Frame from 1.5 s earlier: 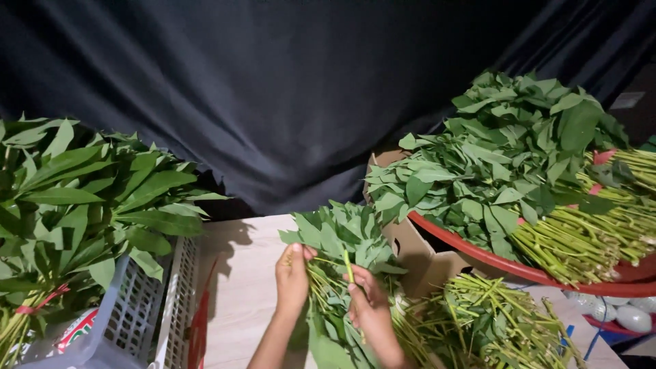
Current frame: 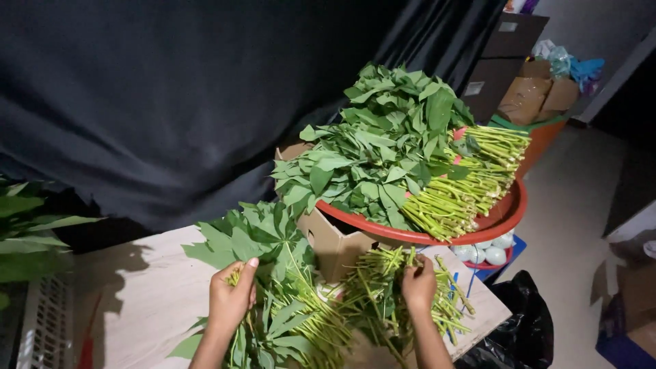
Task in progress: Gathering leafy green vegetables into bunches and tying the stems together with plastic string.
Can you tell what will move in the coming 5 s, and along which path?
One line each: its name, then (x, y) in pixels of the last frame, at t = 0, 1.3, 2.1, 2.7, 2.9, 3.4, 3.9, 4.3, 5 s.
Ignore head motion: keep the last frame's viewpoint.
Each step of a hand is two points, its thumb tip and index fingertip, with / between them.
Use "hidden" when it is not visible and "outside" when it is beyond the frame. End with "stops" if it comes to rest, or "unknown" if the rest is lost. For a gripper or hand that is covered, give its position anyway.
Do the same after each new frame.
bunch of leafy greens: (251, 330) (206, 358) (204, 350) (219, 343) (213, 341) (184, 347) (192, 343) (198, 346) (202, 355)
leafy green sprig: hidden hidden hidden hidden hidden hidden hidden (291, 246) (328, 285)
left hand: (253, 263)/(253, 286) (206, 268)/(202, 296) (235, 286)/(237, 277) (266, 309)/(267, 292) (249, 297)/(251, 292) (212, 284)/(207, 302) (222, 285)/(224, 279) (238, 286)/(241, 284) (231, 281)/(236, 302)
right hand: (413, 267)/(418, 257) (318, 305)/(318, 309) (281, 300)/(272, 298) (261, 297)/(250, 295) (263, 296)/(256, 284) (330, 300)/(324, 287) (325, 298)/(327, 310) (321, 273)/(315, 261) (333, 290)/(332, 296)

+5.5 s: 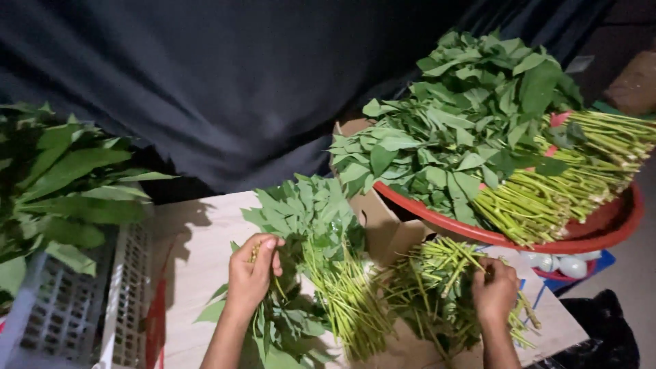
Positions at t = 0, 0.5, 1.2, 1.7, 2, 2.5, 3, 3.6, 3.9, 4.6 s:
left hand: (271, 241)/(283, 244) (238, 242)/(251, 274) (256, 251)/(267, 271) (210, 253)/(260, 236) (228, 250)/(268, 236) (251, 251)/(267, 248) (229, 252)/(245, 278) (223, 252)/(237, 275) (221, 254)/(233, 275) (207, 303)/(194, 300)
right hand: (483, 273)/(483, 261) (406, 261)/(403, 247) (262, 308)/(260, 269) (257, 307)/(256, 299) (256, 309)/(254, 298) (257, 307)/(258, 305) (275, 329)/(269, 320) (266, 337)/(250, 329) (282, 304)/(269, 323) (266, 300)/(278, 288)

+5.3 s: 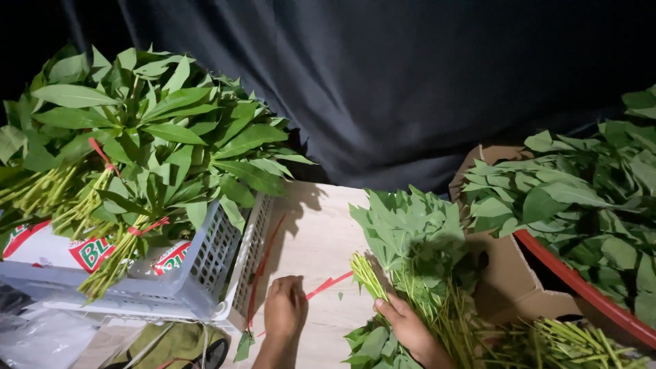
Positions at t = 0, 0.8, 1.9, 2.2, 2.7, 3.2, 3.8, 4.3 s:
bunch of leafy greens: (385, 320) (381, 317) (379, 307) (381, 308) (380, 304) (380, 303) (382, 306) (389, 305)
red plastic string: (271, 244) (271, 244) (289, 230) (295, 231) (304, 221) (389, 272) (387, 277) (369, 284)
red plastic string: (314, 292) (288, 331) stops
red plastic string: (253, 294) (307, 269) (291, 283) stops
left hand: (292, 293)/(303, 280) (295, 271)/(306, 261) (286, 248)/(294, 257) (293, 238)/(295, 236) (307, 229)/(313, 229) (370, 281)/(367, 289) (368, 284)/(360, 286) (358, 282)/(362, 289)
right hand: (377, 299)/(389, 293) (377, 300)/(387, 295) (373, 297)/(383, 296) (376, 295)/(386, 297) (376, 291)/(388, 291) (373, 290)/(366, 278) (374, 287)/(385, 271) (381, 280)/(391, 267)

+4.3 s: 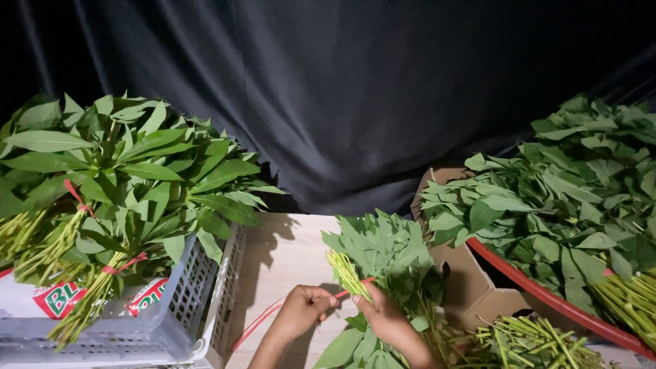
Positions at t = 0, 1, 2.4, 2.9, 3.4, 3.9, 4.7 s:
bunch of leafy greens: (366, 318) (349, 328) (349, 326) (344, 332) stops
red plastic string: (344, 293) (338, 310) stops
left hand: (335, 299)/(339, 305) (345, 297)/(349, 295) (347, 314)/(340, 317) (347, 308)/(337, 318) (338, 304)/(331, 311) (342, 306)/(332, 312) (341, 313)/(331, 317)
right hand: (356, 294)/(364, 282) (338, 328)/(337, 309) (342, 316)/(337, 320) (344, 315)/(336, 308) (339, 326)/(341, 298) (347, 307)/(341, 299) (347, 301)/(345, 305)

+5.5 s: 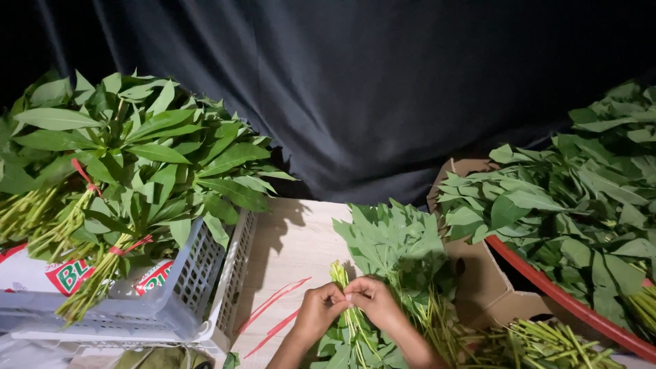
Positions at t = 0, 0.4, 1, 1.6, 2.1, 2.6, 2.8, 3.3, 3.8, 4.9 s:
left hand: (353, 304)/(344, 307) (349, 300)/(344, 302) (329, 302)/(324, 308) (346, 315)/(347, 304) (344, 302)/(348, 298) (340, 294)/(340, 295) (343, 300)/(339, 288) (342, 294)/(345, 290) (343, 295)/(344, 283) (341, 294)/(343, 291)
right hand: (347, 296)/(345, 297) (359, 282)/(354, 286) (376, 283)/(372, 288) (358, 298)/(353, 304) (337, 296)/(336, 304) (338, 300)/(337, 299) (343, 295)/(343, 296) stops

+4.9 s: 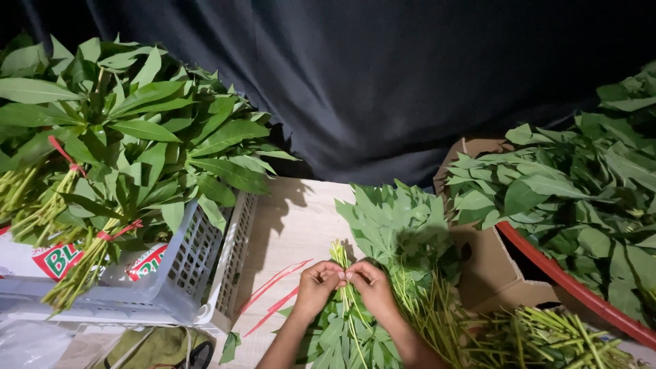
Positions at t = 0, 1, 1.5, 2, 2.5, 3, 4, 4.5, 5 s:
left hand: (343, 275)/(344, 273) (343, 278)/(344, 278) (344, 278)/(346, 280) (343, 283)/(348, 284) (336, 289)/(339, 296) (339, 286)/(341, 289) (337, 291)/(335, 295) (339, 288)/(342, 287) (330, 294)/(331, 298)
right hand: (347, 276)/(345, 275) (348, 280)/(346, 279) (347, 282)/(345, 284) (348, 284)/(347, 291) (344, 290)/(343, 295) (344, 290)/(342, 294) (350, 292)/(345, 293) (345, 288)/(345, 290) (360, 283)/(357, 281)

